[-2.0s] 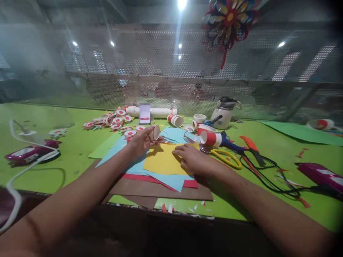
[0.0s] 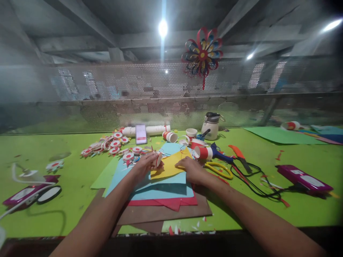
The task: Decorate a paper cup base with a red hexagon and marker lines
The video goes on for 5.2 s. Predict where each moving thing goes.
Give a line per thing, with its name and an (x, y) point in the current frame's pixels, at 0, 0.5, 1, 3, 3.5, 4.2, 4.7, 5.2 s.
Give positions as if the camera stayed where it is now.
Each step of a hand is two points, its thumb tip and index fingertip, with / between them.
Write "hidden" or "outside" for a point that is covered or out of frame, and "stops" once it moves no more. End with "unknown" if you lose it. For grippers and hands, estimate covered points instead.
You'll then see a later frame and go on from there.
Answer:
white paper cup base: (158, 161) (153, 153) (157, 157) (157, 159) (168, 168) (169, 166) (167, 165) (171, 175)
yellow paper sheet: (170, 165) (168, 160) (160, 175) (156, 181) (158, 185) stops
left hand: (159, 154)/(162, 158) (154, 148)/(156, 153) (160, 154)/(159, 157) (160, 153)/(162, 156) (165, 161)/(173, 164) (170, 169)/(172, 160) (169, 169)/(171, 159) (176, 180)/(175, 169)
right hand: (185, 174)/(175, 167) (179, 165)/(180, 162) (174, 182)/(168, 180) (165, 193)/(166, 193) (183, 158)/(181, 161) (180, 162)/(175, 163) (180, 162)/(177, 167) (182, 160)/(179, 163)

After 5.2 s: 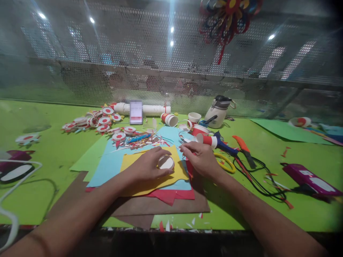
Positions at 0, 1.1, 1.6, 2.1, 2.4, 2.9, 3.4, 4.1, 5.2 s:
white paper cup base: (167, 164) (165, 167) (167, 168) (167, 168) (167, 169) (166, 169) (167, 169) (171, 171) hidden
yellow paper sheet: (153, 175) (153, 175) (153, 175) (153, 175) (153, 175) (153, 175) (153, 175) (153, 175) (162, 156)
light blue paper sheet: (131, 164) (131, 164) (131, 164) (131, 164) (131, 164) (131, 164) (131, 164) (131, 164) (130, 156)
brown paper sheet: (145, 206) (145, 206) (145, 206) (145, 206) (145, 206) (145, 206) (145, 206) (145, 206) (144, 196)
left hand: (172, 170)/(172, 157) (170, 174)/(173, 165) (171, 175)/(171, 169) (170, 175)/(171, 166) (170, 176)/(167, 170) (171, 175)/(166, 172) (170, 174)/(167, 172) (172, 196)/(177, 166) unknown
right hand: (182, 148)/(179, 151) (209, 126)/(204, 130) (179, 160)/(176, 157) (162, 149)/(162, 149) (152, 146)/(151, 141) (158, 141)/(157, 139) (165, 141)/(168, 142) (210, 208)/(195, 195) (206, 168)/(204, 164)

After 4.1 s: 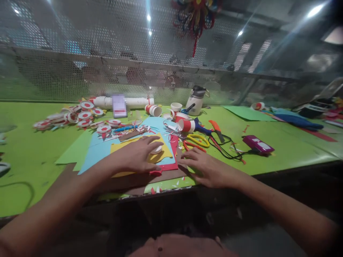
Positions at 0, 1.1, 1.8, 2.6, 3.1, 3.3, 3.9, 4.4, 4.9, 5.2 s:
white paper cup base: (156, 150) hidden hidden (149, 148) hidden hidden hidden hidden hidden hidden
yellow paper sheet: (139, 153) (147, 139) (134, 142) (132, 155) stops
brown paper sheet: (134, 182) (135, 169) (135, 168) (135, 177) stops
cut red and white paper cup piece: (169, 116) (169, 116) (169, 116) (169, 116) (169, 116) (169, 116) (163, 113) (168, 108) (170, 129) (168, 127)
right hand: (189, 172)/(177, 165) (183, 142)/(183, 140) (177, 150)/(173, 152) (168, 131)/(164, 131) (167, 141)/(160, 140) (176, 120)/(171, 119) (164, 108)/(164, 107) (181, 118)/(175, 105) (181, 136)/(173, 124) (181, 130)/(175, 118)

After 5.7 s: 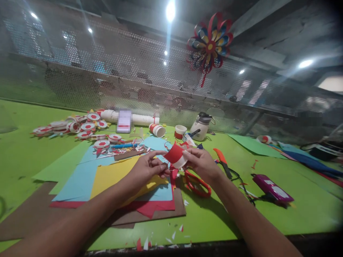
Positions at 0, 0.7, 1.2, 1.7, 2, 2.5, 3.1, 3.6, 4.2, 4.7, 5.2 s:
cut red and white paper cup piece: (176, 156) (189, 134) (189, 138) (172, 137) stops
cut red and white paper cup shell: (189, 140) hidden hidden hidden (188, 140) (191, 130) (177, 150) (184, 126) (181, 141) stops
red and white paper cup with gold emblem: (189, 153) (189, 153) (189, 153) (189, 153) (189, 153) (189, 153) (189, 153) (189, 153) (189, 153) (184, 147) (180, 155)
left hand: (170, 165)/(168, 155) (161, 161)/(162, 160) (162, 162)/(161, 161) (165, 160)/(160, 168) (165, 162)/(155, 168) (161, 164)/(158, 161) (157, 166)/(159, 164) (159, 168)/(161, 164) (160, 171)/(163, 168) (164, 161)/(165, 158) (168, 160)/(168, 167)
right hand: (183, 153)/(181, 159) (197, 127)/(193, 127) (189, 131)/(185, 132) unknown

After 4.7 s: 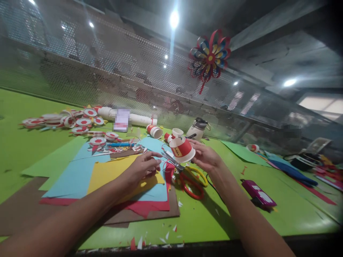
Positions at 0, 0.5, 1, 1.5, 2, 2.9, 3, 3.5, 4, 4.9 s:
red and white paper cup with gold emblem: (182, 149) (177, 157) (176, 165) (173, 157) (170, 153) (154, 135) (153, 133) (156, 140) (157, 143) (156, 145)
scissors with red and yellow handles: (188, 178) (188, 178) (188, 178) (188, 178) (186, 177) (200, 176) (197, 173) (191, 175) stops
left hand: (162, 162)/(163, 159) (167, 161)/(166, 167) (171, 171)/(167, 179) (166, 159)/(163, 166) (162, 153)/(157, 162) (146, 135)/(144, 145) (145, 135)/(143, 144) (151, 139)/(147, 151) (152, 141)/(147, 153) (152, 142)/(147, 154)
right hand: (190, 146)/(187, 141) (180, 148)/(179, 144) (179, 149)/(176, 143) (186, 146)/(183, 143) (196, 189)/(185, 168) (190, 179)/(186, 166) (186, 175)/(181, 163) (182, 179)/(178, 168) (184, 179)/(179, 171) (185, 180)/(178, 172)

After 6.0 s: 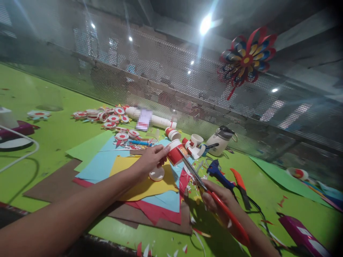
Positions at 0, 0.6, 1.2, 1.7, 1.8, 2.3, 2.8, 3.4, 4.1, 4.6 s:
scissors with red and yellow handles: (208, 192) (209, 191) (209, 191) (210, 190) (208, 190) (203, 195) (203, 195) (202, 195) stops
left hand: (171, 147)/(166, 159) (172, 147)/(165, 159) (173, 149)/(165, 160) (169, 144)/(162, 155) (167, 143)/(161, 153) (171, 145)/(161, 156) stops
right hand: (202, 192)/(191, 184) (202, 191)/(193, 191) (202, 193)/(202, 203) (206, 191)/(195, 190) (203, 194)/(193, 188) (194, 201)/(190, 185) (194, 201)/(190, 185) (192, 199)/(189, 187) (190, 199)/(188, 189) (190, 199)/(188, 195)

